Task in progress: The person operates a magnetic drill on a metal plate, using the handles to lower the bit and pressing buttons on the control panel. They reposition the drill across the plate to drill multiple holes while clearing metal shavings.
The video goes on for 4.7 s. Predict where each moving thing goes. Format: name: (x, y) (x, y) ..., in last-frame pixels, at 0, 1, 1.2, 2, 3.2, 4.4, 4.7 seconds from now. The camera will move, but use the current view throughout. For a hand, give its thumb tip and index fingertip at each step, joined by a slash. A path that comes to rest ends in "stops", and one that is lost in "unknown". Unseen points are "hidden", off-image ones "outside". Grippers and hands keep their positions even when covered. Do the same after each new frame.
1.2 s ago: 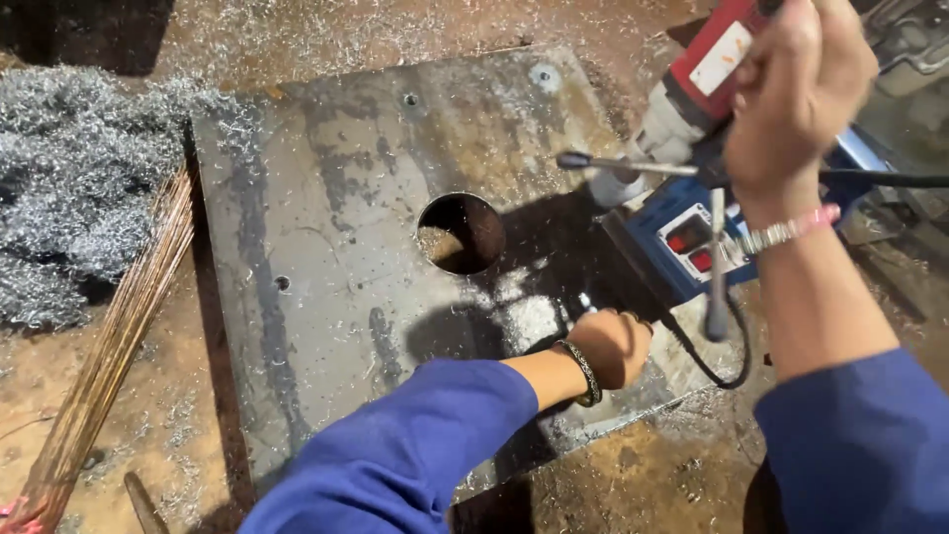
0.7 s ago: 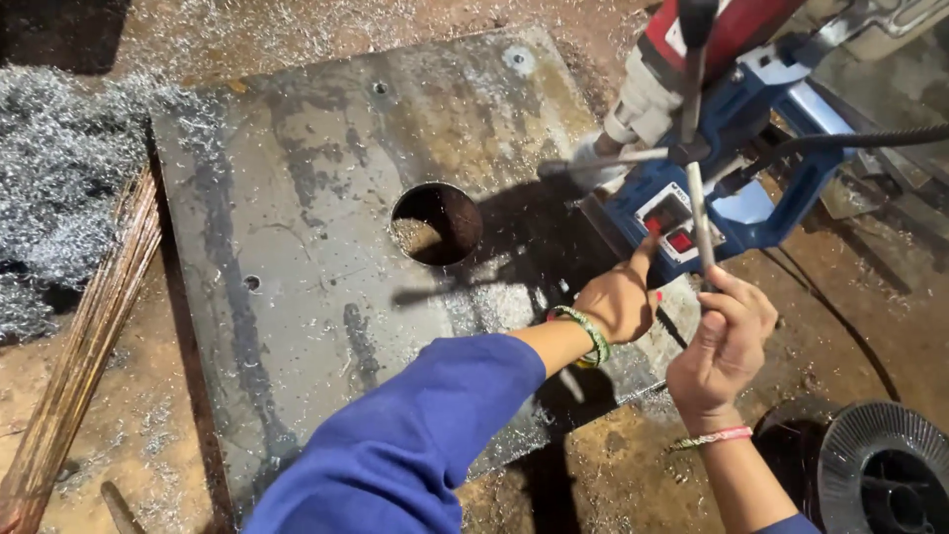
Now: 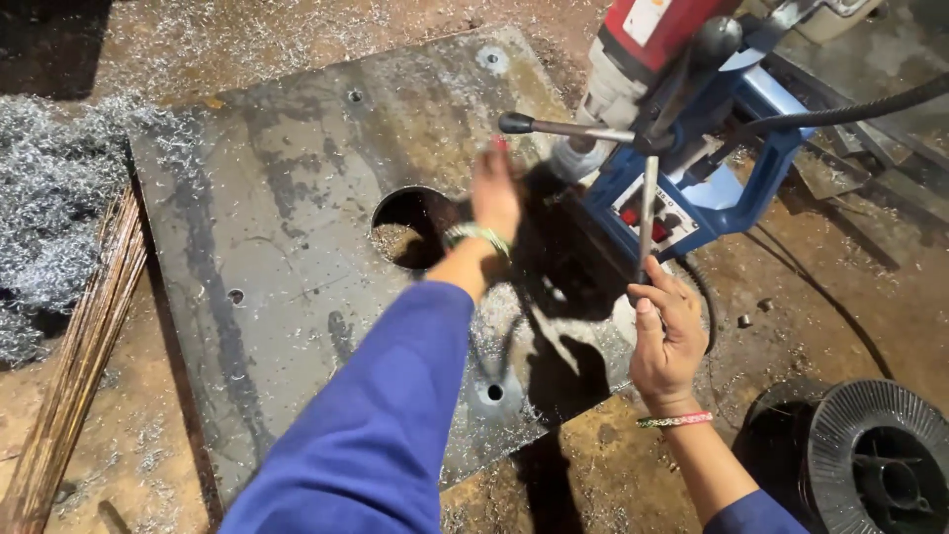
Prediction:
red and blue magnetic drill: (663, 126) (665, 111) (679, 119) (662, 111) (651, 186) (649, 158) (640, 160)
small clump of metal shavings: (572, 159) (572, 159) (572, 159) (572, 159) (572, 159) (556, 229) (475, 248)
left hand: (502, 151)/(513, 159) outside/(511, 24) (688, 2)/(705, 4) outside/(554, 18) (665, 406)/(666, 391) (554, 223)/(529, 214) (460, 236)/(450, 226)
right hand: (640, 301)/(633, 288) (666, 254)/(736, 222) (654, 235)/(706, 213) (742, 154)/(804, 131) (762, 235)/(729, 243) (780, 220)/(737, 201) (774, 227)/(732, 208)

